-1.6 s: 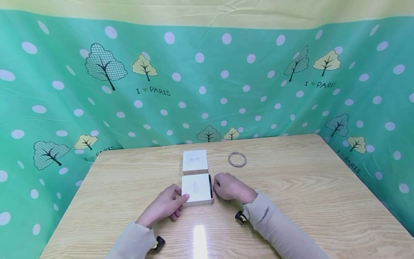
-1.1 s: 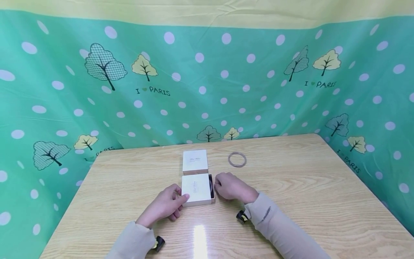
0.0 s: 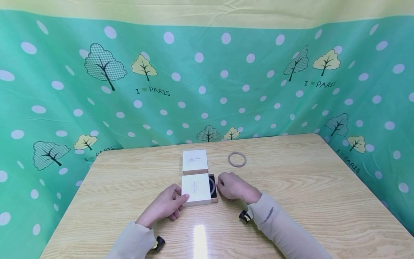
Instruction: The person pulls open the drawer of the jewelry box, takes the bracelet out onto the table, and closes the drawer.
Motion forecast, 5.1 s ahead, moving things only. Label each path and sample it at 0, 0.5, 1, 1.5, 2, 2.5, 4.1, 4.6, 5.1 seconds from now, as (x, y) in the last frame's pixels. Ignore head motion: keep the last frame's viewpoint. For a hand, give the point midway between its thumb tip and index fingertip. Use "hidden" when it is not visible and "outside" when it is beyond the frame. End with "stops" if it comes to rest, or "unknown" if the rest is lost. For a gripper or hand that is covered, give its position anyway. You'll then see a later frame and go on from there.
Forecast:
right hand: (217, 189) (218, 188) (219, 188) (220, 188) (222, 188) (223, 188) (227, 187) (228, 187) (230, 187)

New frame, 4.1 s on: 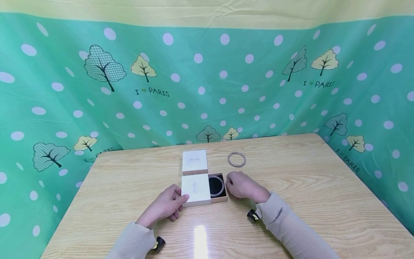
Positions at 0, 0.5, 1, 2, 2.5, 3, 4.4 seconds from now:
right hand: (226, 188) (228, 187) (230, 187) (232, 186) (232, 187) (232, 186) (228, 176)

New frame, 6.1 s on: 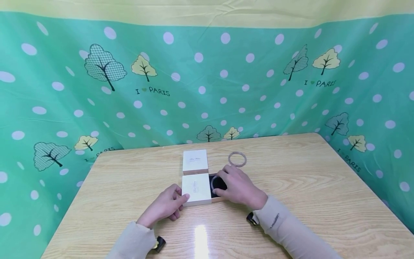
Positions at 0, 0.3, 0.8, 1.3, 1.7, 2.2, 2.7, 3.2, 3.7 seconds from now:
right hand: (213, 185) (212, 186) (213, 187) (212, 188) (213, 186) (213, 186) (212, 184) (215, 181) (220, 180)

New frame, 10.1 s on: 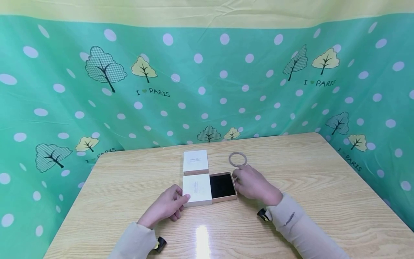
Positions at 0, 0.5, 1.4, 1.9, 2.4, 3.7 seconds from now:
right hand: (233, 182) (233, 183) (232, 184) (230, 184) (227, 185) (222, 190)

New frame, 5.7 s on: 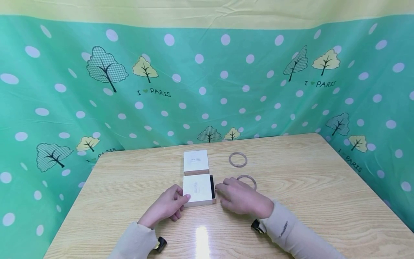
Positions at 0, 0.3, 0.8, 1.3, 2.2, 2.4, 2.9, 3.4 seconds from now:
right hand: (216, 196) (215, 197) (214, 198) (214, 198) (207, 188) (205, 184) (203, 187) (203, 187)

